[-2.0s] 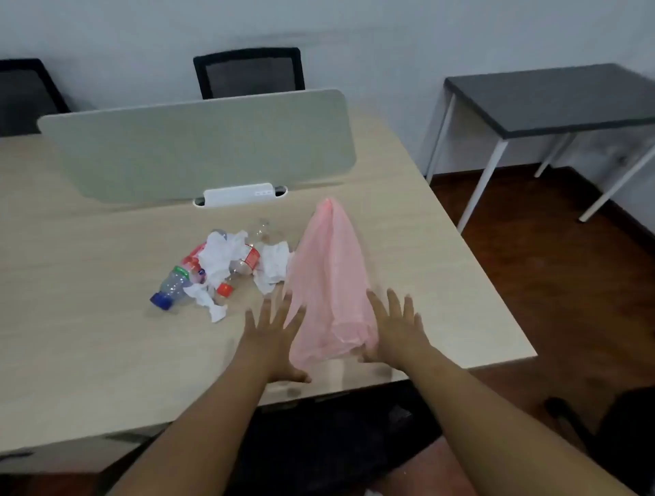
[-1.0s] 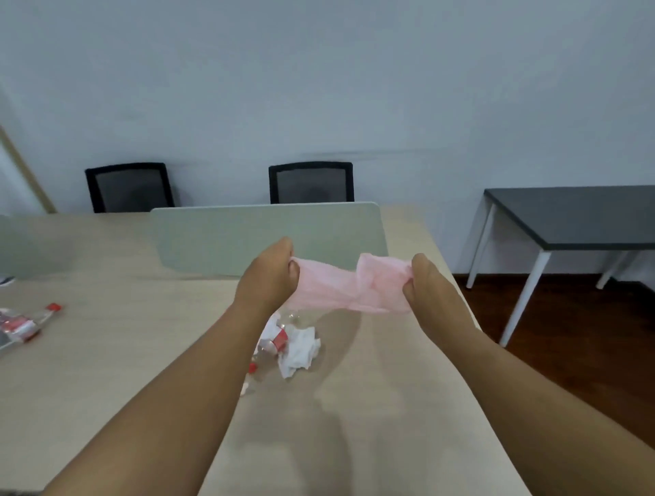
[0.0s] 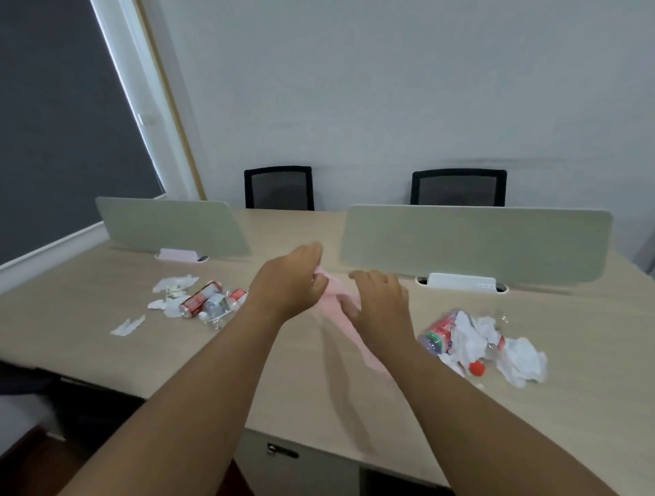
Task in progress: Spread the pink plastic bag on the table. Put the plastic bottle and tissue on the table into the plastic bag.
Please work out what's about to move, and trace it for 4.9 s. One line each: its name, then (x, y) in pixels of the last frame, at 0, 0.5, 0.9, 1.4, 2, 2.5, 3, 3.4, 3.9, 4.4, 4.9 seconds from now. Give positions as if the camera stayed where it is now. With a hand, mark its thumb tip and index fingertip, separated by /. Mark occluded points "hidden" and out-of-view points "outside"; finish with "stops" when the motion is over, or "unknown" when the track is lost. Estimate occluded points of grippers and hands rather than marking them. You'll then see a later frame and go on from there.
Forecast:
pink plastic bag: (338, 305) (288, 341) (273, 333) (294, 285) (296, 280) (309, 303) (339, 309) (354, 311) (339, 306) (329, 307) (353, 312)
plastic bottle with blue cap: (438, 335) (438, 335) (438, 335) (438, 335) (438, 335) (438, 335) (438, 335) (439, 335) (371, 339) (358, 309) (358, 309)
left hand: (317, 271)/(310, 265) (205, 294)/(214, 294) (263, 253)/(252, 252) (256, 235)/(260, 236) (270, 225)/(269, 229) (299, 247)/(301, 248) (345, 248)/(336, 255) (358, 262)/(343, 273) (353, 259)/(343, 270) (339, 274)/(325, 281) (381, 283)/(367, 287)
right hand: (343, 301)/(355, 286) (355, 299)/(354, 290) (306, 260)/(304, 259) (302, 278)/(328, 234) (349, 287)/(371, 275) (364, 289)/(358, 285) (399, 348)/(440, 331) (412, 348)/(450, 350) (360, 370)/(380, 346) (359, 333)/(383, 333) (436, 338)/(479, 320)

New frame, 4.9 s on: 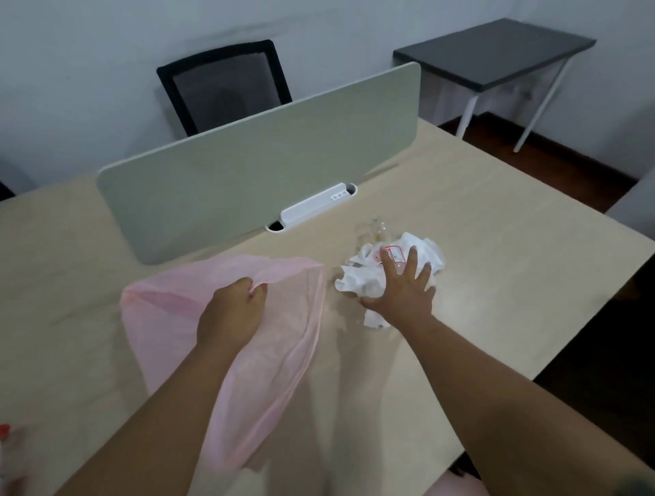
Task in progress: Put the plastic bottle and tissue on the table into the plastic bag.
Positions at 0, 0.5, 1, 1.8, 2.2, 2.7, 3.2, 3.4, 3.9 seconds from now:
pink plastic bag: (246, 353) (258, 338) (223, 337) (190, 373) (236, 346) (244, 339) (250, 329) (253, 327) (244, 324)
clear bottle with red cap and label: (389, 253) (389, 254) (320, 244) (227, 393) (235, 381) stops
crumpled white tissue: (363, 276) (364, 285) (298, 297) (206, 390) (234, 405) stops
small white tissue strips: (376, 319) (376, 319) (376, 319) (376, 319) (376, 319) (336, 309) (266, 334) (266, 334) hidden
large crumpled white tissue: (425, 256) (425, 256) (425, 256) (425, 256) (425, 256) (425, 256) (425, 256) (405, 251) (238, 323)
left hand: (257, 282)/(243, 305) (259, 277)/(250, 300) (187, 234)/(197, 260) (149, 272)/(171, 301) (228, 262)/(224, 298) (233, 261)/(240, 285) (253, 244)/(251, 270) (265, 247)/(258, 274) (212, 239)/(220, 254)
right hand: (357, 299)/(386, 249) (379, 295)/(379, 251) (312, 311)/(306, 258) (214, 409)/(195, 339) (344, 349)/(359, 294) (320, 315)/(319, 320) (352, 285)/(359, 250) (397, 267)/(408, 254) (233, 344)/(220, 291)

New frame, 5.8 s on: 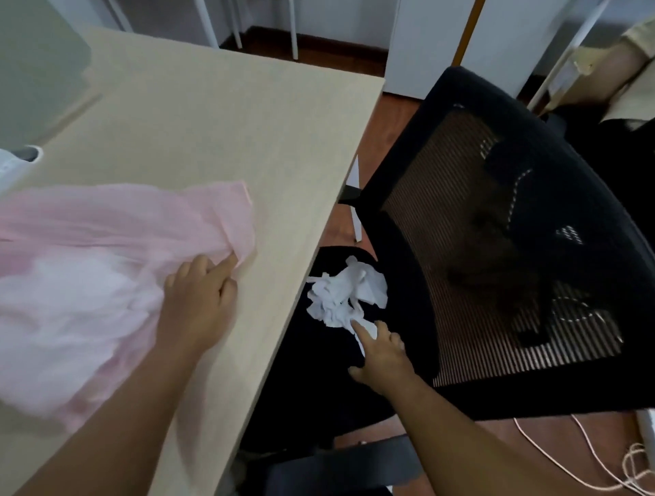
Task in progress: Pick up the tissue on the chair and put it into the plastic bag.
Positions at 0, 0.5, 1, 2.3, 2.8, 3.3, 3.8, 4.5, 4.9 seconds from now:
pink plastic bag: (107, 281) (137, 237) (102, 242) (103, 248) (149, 216) (157, 212) (97, 218) outside (27, 262)
white tissue wad: (336, 299) (329, 297) (363, 285) hidden hidden hidden hidden hidden hidden
flat white tissue pieces: (368, 283) (368, 283) (368, 283) (368, 283) (365, 311) (360, 290) (353, 260) (132, 232) hidden
black mesh office chair: (461, 286) (461, 286) (461, 286) (461, 286) (461, 286) (461, 286) (461, 286) (461, 286) (428, 299)
left hand: (225, 281)/(231, 264) (234, 246)/(239, 235) (225, 239)/(234, 227) (227, 271)/(231, 259) (231, 224)/(227, 220) (231, 223)/(227, 220) (224, 198)/(222, 210) outside (166, 296)/(173, 292)
right hand: (350, 369)/(353, 317) (333, 337)/(329, 301) (367, 302)/(362, 299) (371, 329)/(373, 301) (381, 353)/(380, 346) unknown

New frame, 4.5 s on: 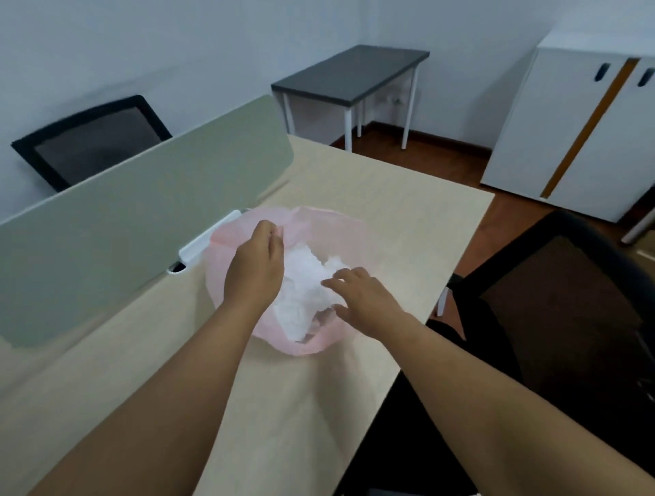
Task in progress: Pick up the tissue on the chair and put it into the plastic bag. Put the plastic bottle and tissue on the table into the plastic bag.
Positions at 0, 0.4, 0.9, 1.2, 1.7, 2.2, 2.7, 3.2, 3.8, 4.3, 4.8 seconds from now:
pink plastic bag: (292, 276) (285, 289) (295, 319) (295, 322) (293, 321) (292, 314) (298, 311) (230, 290) outside outside outside
black mesh office chair: (532, 358) (537, 393) (559, 406) (547, 380) (529, 357) (498, 345) (488, 338) hidden hidden hidden hidden
left hand: (277, 229)/(274, 249) (343, 326)/(343, 324) (337, 380)/(338, 359) (339, 386)/(341, 363) (340, 385)/(341, 357) (336, 372)/(342, 356) (307, 307)/(304, 314) (87, 303)/(95, 294) outside outside outside
right hand: (337, 304)/(324, 278) (568, 357)/(562, 318) (636, 397)/(613, 384) (608, 374)/(605, 398) (558, 367)/(583, 402) (441, 376)/(449, 403) (370, 341)/(386, 281) (260, 190)/(249, 188) (11, 332)/(21, 342) outside outside

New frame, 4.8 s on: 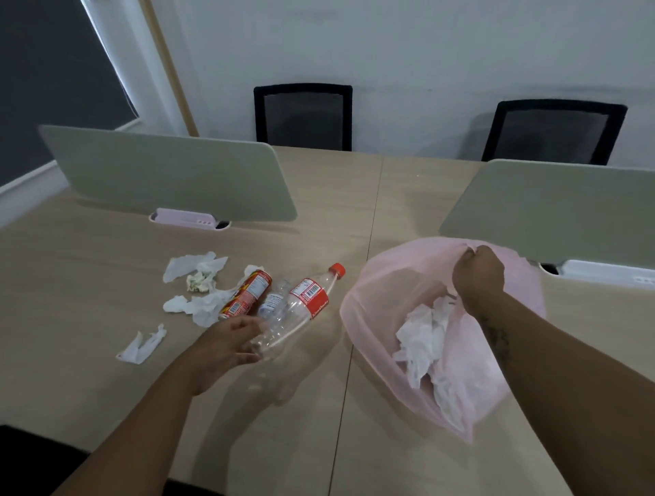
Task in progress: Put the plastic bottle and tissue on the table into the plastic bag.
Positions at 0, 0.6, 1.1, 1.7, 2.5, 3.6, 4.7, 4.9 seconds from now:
pink plastic bag: (440, 332) (458, 334) (436, 330) (432, 324) (439, 323) (439, 324) (381, 305) (372, 301)
clear bottle with red cap and label: (299, 307) (424, 306) (415, 307) (415, 307) (415, 307) (415, 307) hidden hidden
small clear bottle with white cap: (272, 302) (272, 302) (280, 303) (300, 308) (376, 303) stops
red soda can: (247, 295) (247, 295) (247, 295) (247, 295) (247, 295) (399, 293) hidden hidden
thin white tissue strip: (141, 346) (141, 346) (141, 346) (141, 346) (141, 346) (141, 346) (134, 351) (165, 322)
ragged white tissue: (202, 306) (202, 306) (202, 306) (202, 306) (202, 306) (202, 306) (212, 303) (232, 300)
left hand: (269, 327)/(268, 326) (397, 314)/(394, 313) (303, 318)/(285, 304) (297, 309)/(291, 293) (343, 293)/(344, 291) (383, 296)/(376, 298) (222, 305)/(177, 295) (232, 312)/(207, 299)
right hand: (474, 250)/(474, 258) (489, 248)/(484, 263) (427, 257)/(421, 268) (445, 243)/(439, 252) (447, 255)/(439, 262) (458, 240)/(451, 250) (329, 257)/(326, 267) (322, 261)/(317, 270)

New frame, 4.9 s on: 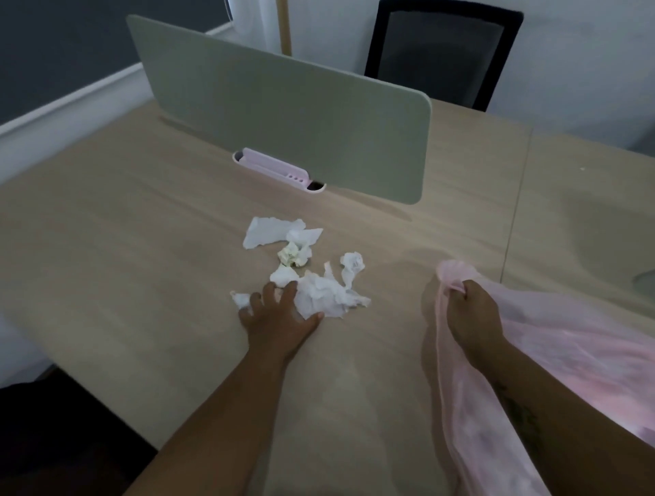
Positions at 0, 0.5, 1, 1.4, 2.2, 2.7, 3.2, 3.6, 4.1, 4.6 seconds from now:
pink plastic bag: (537, 378) (561, 392) (565, 412) (581, 428) (565, 381) (529, 355) (568, 397) (618, 414) (638, 410) outside
thin white tissue strip: (242, 301) (267, 289) (323, 304) hidden hidden hidden hidden hidden hidden hidden
ragged white tissue: (319, 292) (333, 298) (362, 309) (571, 360) (494, 359) (494, 359) (494, 359) hidden hidden hidden
small white tissue scrap: (352, 264) (352, 264) (352, 264) (352, 264) (330, 254) hidden hidden hidden hidden hidden
white and yellowish tissue clump: (283, 239) (283, 239) (283, 239) (283, 239) (283, 239) (294, 232) (473, 278) outside outside outside
left hand: (321, 313)/(292, 285) (348, 316)/(322, 269) (368, 323)/(362, 307) (596, 387)/(576, 342) (335, 270)/(335, 264) (301, 245)/(287, 234) (457, 289)/(443, 284) outside/(614, 337) (480, 304)/(471, 311) (539, 138)/(506, 171)
right hand: (459, 288)/(449, 298) (505, 297)/(490, 310) (555, 299)/(536, 309) outside/(647, 340) (516, 279)/(502, 284) (482, 285)/(471, 290) (616, 277)/(606, 289) outside outside outside

